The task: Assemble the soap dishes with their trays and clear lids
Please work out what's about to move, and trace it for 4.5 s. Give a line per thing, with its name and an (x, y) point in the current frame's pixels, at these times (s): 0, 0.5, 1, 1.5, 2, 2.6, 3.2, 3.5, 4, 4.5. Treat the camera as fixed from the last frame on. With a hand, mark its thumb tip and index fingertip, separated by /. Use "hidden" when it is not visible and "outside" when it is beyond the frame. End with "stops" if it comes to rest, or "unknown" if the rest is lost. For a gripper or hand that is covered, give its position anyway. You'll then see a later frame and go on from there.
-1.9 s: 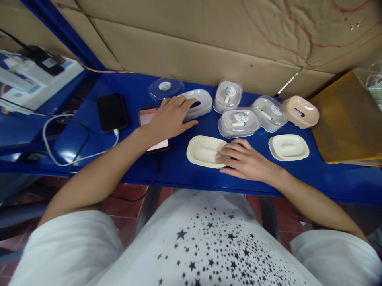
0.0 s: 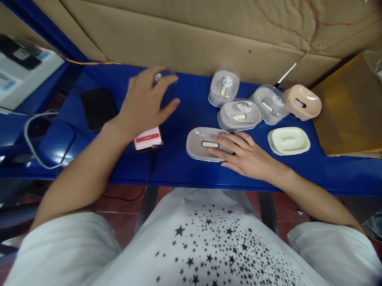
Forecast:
grey soap dish: (209, 144) (210, 144) (210, 145) (211, 147) (209, 146) (208, 145) (209, 143) (209, 143) (199, 118) (170, 79)
clear lid with sticker: (162, 79) (175, 91) (200, 124) (211, 142) (209, 141) (207, 139) (209, 137) (209, 137) (198, 112) (169, 71)
cream soap tray: (289, 141) (289, 141) (289, 141) (289, 141) (289, 141) (289, 141) (289, 141) (289, 141) (289, 141) (261, 142)
left hand: (179, 104)/(177, 79) (177, 102)/(165, 91) (200, 143)/(197, 124) (205, 160)/(220, 126) (204, 162)/(216, 124) (203, 159)/(213, 120) (206, 156)/(216, 123) (205, 157)/(216, 123) (200, 130)/(197, 96) (201, 140)/(214, 123)
right hand: (223, 162)/(208, 150) (221, 164)/(211, 142) (222, 166)/(224, 126) (223, 165)/(212, 140) (220, 162)/(208, 140) (220, 160)/(208, 146) (218, 161)/(210, 144) (218, 161)/(211, 144) (232, 145)/(230, 130) (267, 151)/(261, 152)

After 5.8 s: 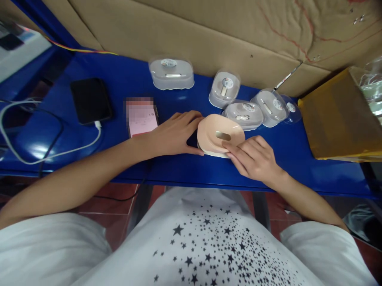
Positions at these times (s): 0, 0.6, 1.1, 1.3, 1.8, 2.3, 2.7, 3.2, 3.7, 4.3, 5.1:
peach soap dish: (221, 135) (221, 143) (219, 141) (216, 141) (216, 145) (214, 145) (214, 148) (211, 148) (212, 145) (207, 138) (193, 106)
clear lid with sticker: (291, 110) (291, 110) (291, 110) (292, 108) (317, 87) (216, 143) (215, 144) (213, 145) (213, 143) (208, 136) (193, 101)
grey soap dish: (244, 116) (244, 116) (244, 116) (244, 116) (244, 116) (244, 116) (244, 116) (244, 116) (244, 116) (244, 116) (218, 131)
clear lid with sticker: (246, 110) (246, 110) (246, 110) (246, 110) (246, 110) (246, 110) (246, 110) (246, 110) (246, 110) (246, 110) (221, 126)
left hand: (206, 155)/(208, 120) (209, 168)/(221, 128) (204, 156)/(215, 139) (200, 152)/(211, 140) (203, 162)/(217, 119) (203, 164)/(216, 116) (201, 163)/(220, 127) (195, 154)/(211, 119) unknown
right hand: (229, 154)/(217, 143) (217, 162)/(214, 145) (243, 138)/(234, 124) (291, 107)/(298, 95) (309, 98)/(325, 81) (227, 162)/(219, 139) (224, 164)/(215, 144) (221, 165)/(213, 142) (221, 162)/(214, 139) (220, 158)/(221, 126) (231, 142)/(221, 126)

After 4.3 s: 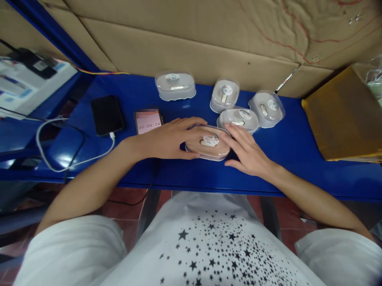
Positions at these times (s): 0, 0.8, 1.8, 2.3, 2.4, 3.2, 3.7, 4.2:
clear lid with sticker: (175, 80) (175, 80) (175, 80) (175, 80) (175, 80) (174, 81) (165, 83) (166, 86)
peach soap dish: (208, 143) (194, 114) stops
clear lid with sticker: (208, 141) (194, 109) (193, 108) (193, 108) (194, 109) (189, 100) stops
grey soap dish: (238, 122) (220, 136) (215, 144) (221, 147) stops
clear lid with sticker: (241, 116) (222, 131) (215, 139) (220, 137) (229, 133) (246, 125) stops
clear lid with sticker: (270, 105) (270, 105) (270, 105) (270, 105) (270, 105) (269, 101) (288, 99) (295, 105)
left hand: (199, 155)/(214, 135) (198, 137)/(209, 120) (203, 156)/(207, 144) (201, 142)/(205, 128) (197, 132)/(200, 114) (173, 92)/(169, 75) (167, 86)/(165, 78) (172, 89)/(169, 76)
right hand: (222, 162)/(221, 131) (234, 146)/(222, 131) (226, 161)/(215, 145) (231, 158)/(222, 135) (235, 147)/(228, 128) (266, 112)/(277, 96) (307, 99)/(304, 91) (223, 112)/(221, 88)

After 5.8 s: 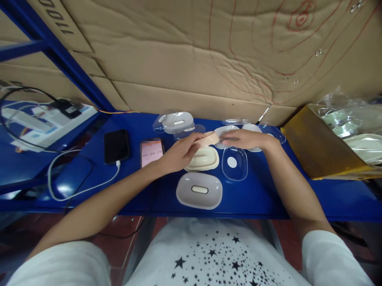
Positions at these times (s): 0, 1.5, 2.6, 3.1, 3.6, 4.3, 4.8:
grey soap dish: (178, 122) (184, 121) (214, 125) (206, 126) stops
peach soap dish: (206, 140) (186, 142) stops
grey soap dish: (199, 190) (199, 190) (199, 190) (220, 168) (227, 154) (223, 150) (226, 167)
cream soap tray: hidden (216, 202) (216, 202) (219, 203) (215, 173) (223, 182) (221, 187)
grey soap dish: (226, 136) (264, 159) (264, 159) (264, 159) (256, 147) (253, 153) (253, 153)
grey soap dish: (252, 132) (251, 133) (267, 131) (273, 134) stops
left hand: (200, 145)/(207, 138) (180, 123)/(185, 120) (199, 121)/(206, 118) (200, 225)/(223, 198) (210, 183)/(207, 178) (211, 188)/(215, 180) (210, 194)/(224, 169)
right hand: (223, 145)/(220, 144) (253, 139)/(249, 138) (275, 131)/(267, 126) (228, 191)/(220, 173) (259, 152)/(243, 146) (239, 162)/(228, 155) (233, 183)/(224, 181)

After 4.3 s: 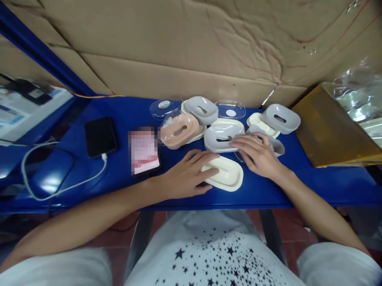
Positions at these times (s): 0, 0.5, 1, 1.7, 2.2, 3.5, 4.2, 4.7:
grey soap dish: (223, 138) (226, 157) (218, 173) (218, 167) (214, 169) (216, 161) (211, 162) (211, 162)
clear lid with sticker: (271, 162) (271, 162) (271, 162) (271, 162) (236, 144) (209, 159) stops
grey soap dish: (267, 142) (267, 142) (267, 142) (267, 142) (267, 142) (267, 142) (258, 145) (250, 157)
left hand: (210, 180)/(214, 171) (209, 186)/(224, 160) (206, 186)/(216, 168) (205, 181)/(216, 168) (209, 187)/(216, 163) (210, 181)/(220, 149) (204, 175)/(213, 153) (205, 177)/(214, 154)
right hand: (240, 151)/(228, 144) (233, 174)/(224, 173) (225, 191)/(213, 192) (231, 187)/(224, 168) (252, 159)/(256, 154) (233, 172)/(220, 163) (250, 147)/(250, 134) (260, 135)/(261, 131)

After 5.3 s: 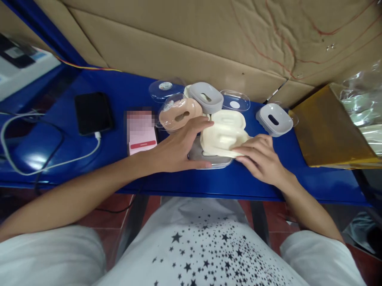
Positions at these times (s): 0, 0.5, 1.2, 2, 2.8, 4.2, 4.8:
grey soap dish: (210, 157) (209, 160) (205, 139) (202, 138) stops
clear lid with sticker: (206, 153) (205, 145) (204, 135) (202, 133) stops
grey soap dish: (255, 149) (255, 149) (255, 149) (236, 181) (225, 167) (236, 172) (244, 154)
cream soap tray: (224, 141) (216, 145) (260, 122) (261, 123) (249, 127) (247, 156) (236, 165)
left hand: (211, 168)/(218, 125) (206, 168)/(218, 136) (202, 148)/(212, 142) (210, 183)/(222, 176) (207, 178)/(214, 170) (212, 181)/(213, 183) (206, 158)/(214, 148)
right hand: (238, 158)/(231, 153) (232, 159)/(222, 154) (259, 140)/(255, 135) (248, 139)/(243, 138) (256, 139)/(255, 132) (251, 189)/(262, 157) (253, 175)/(252, 160)

